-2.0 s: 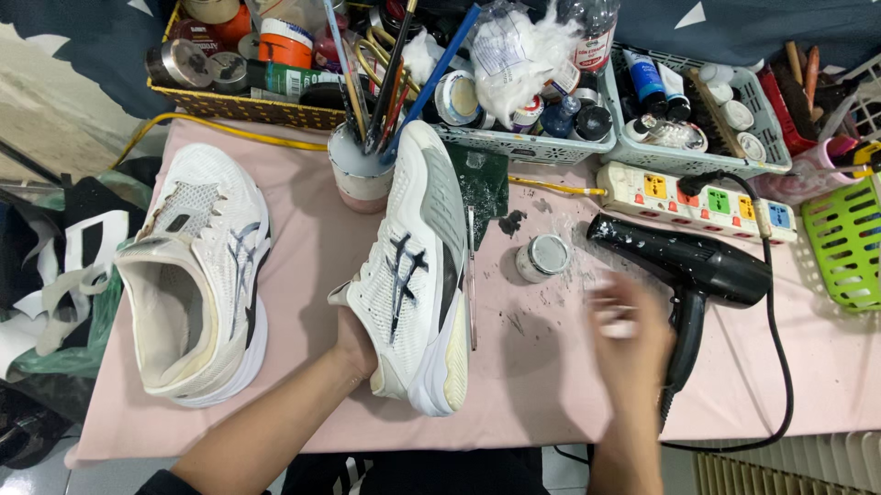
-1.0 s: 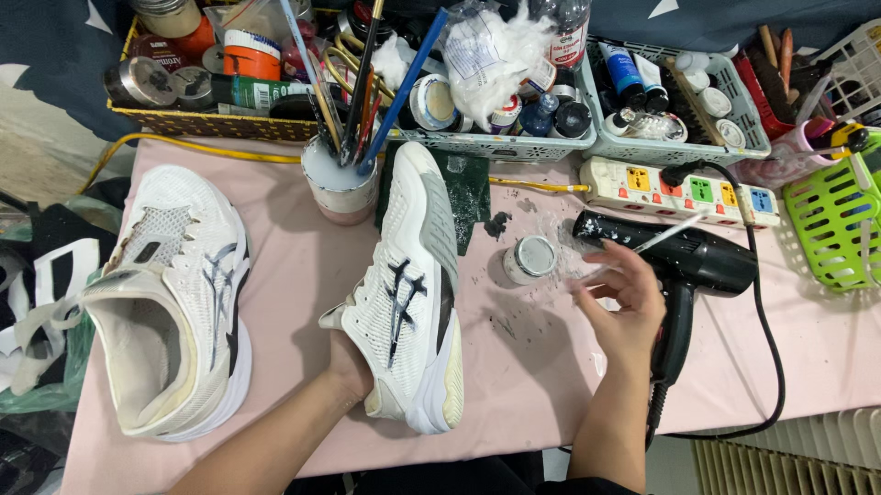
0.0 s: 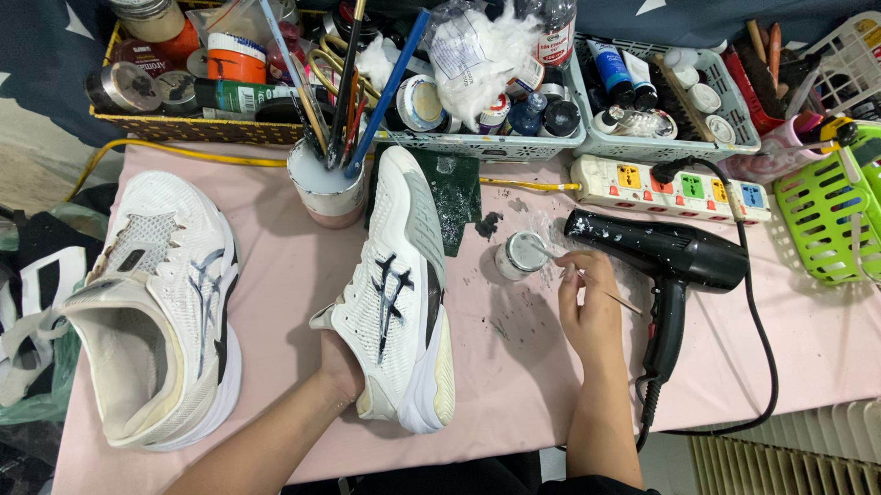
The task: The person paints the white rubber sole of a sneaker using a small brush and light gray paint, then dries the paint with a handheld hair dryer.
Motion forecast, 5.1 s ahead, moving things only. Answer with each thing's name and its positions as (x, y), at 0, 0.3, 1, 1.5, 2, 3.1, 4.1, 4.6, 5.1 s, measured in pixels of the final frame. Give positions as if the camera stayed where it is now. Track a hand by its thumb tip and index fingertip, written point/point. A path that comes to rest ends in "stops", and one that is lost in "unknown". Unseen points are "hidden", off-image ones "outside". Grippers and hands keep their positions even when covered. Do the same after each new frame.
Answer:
thin paintbrush with clear handle: (588, 279) (587, 274) (609, 355) (532, 402) (524, 399) (528, 401) (550, 391) (515, 451) (572, 387)
right hand: (565, 269)/(564, 260) (574, 265)/(572, 260) (619, 345)/(596, 342) (506, 370)/(501, 365) (493, 369)/(493, 369) (482, 362)/(487, 371) (504, 354)/(502, 357) (471, 410)/(479, 417) (546, 352)/(543, 357)

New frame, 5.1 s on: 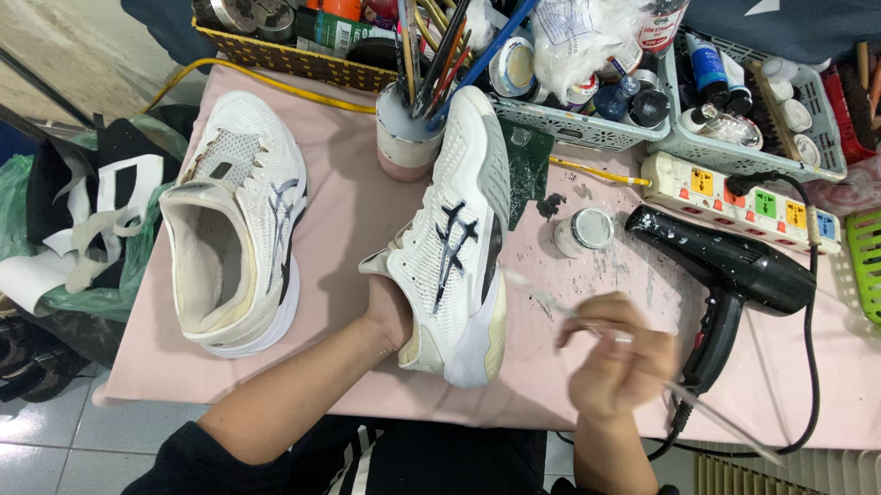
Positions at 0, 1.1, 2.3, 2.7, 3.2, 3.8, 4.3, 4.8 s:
white sneaker with dark logo and gray side panel: (456, 242) (511, 202) (498, 199) (498, 198) (499, 199) stops
thin paintbrush with clear handle: (640, 366) (705, 259) (650, 353) (672, 352) (667, 331) (678, 318) (669, 313) (669, 315)
left hand: (403, 238)/(454, 231) (449, 194)/(505, 192) (432, 202)/(495, 199) (439, 202)/(493, 197) (436, 206)/(490, 197) (434, 207)/(496, 205) stops
right hand: (617, 328)/(612, 333) (641, 236)/(650, 241) (637, 320)/(647, 329) (642, 320)/(653, 327) (643, 301)/(652, 310) (654, 284)/(662, 297) stops

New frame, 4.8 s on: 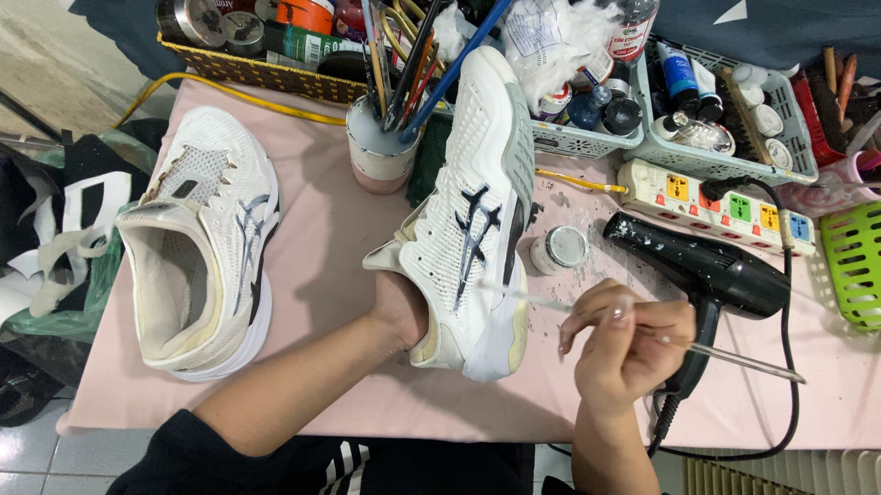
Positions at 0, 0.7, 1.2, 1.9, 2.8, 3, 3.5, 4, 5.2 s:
thin paintbrush with clear handle: (640, 331) (639, 261) (641, 255) (642, 385) (622, 381) (625, 384) (614, 394) (635, 378) (636, 388)
right hand: (624, 298)/(634, 310) (618, 245)/(628, 255) (614, 241)/(623, 245) (611, 353)/(645, 353) (590, 345)/(626, 351) (594, 344)/(628, 353) (587, 357)/(619, 363) (616, 338)/(640, 349) (599, 331)/(602, 356)

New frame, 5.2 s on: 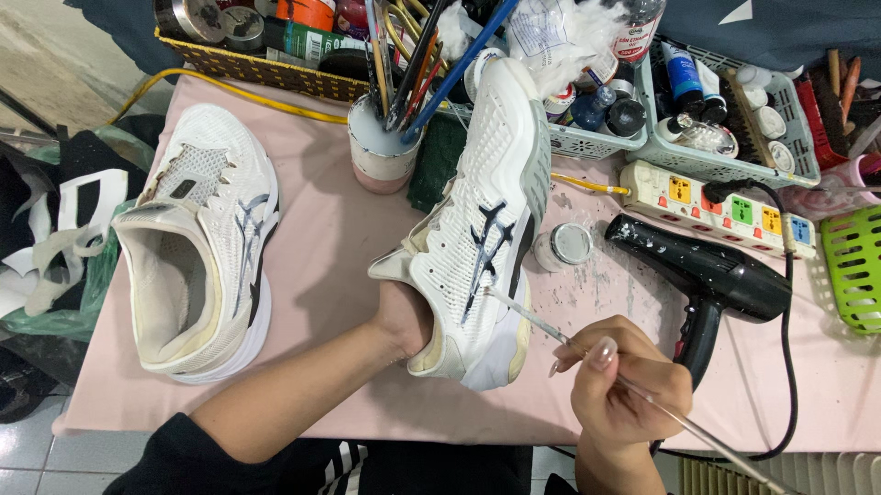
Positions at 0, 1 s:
right hand: (606, 336)/(608, 361) (611, 335)/(629, 351)

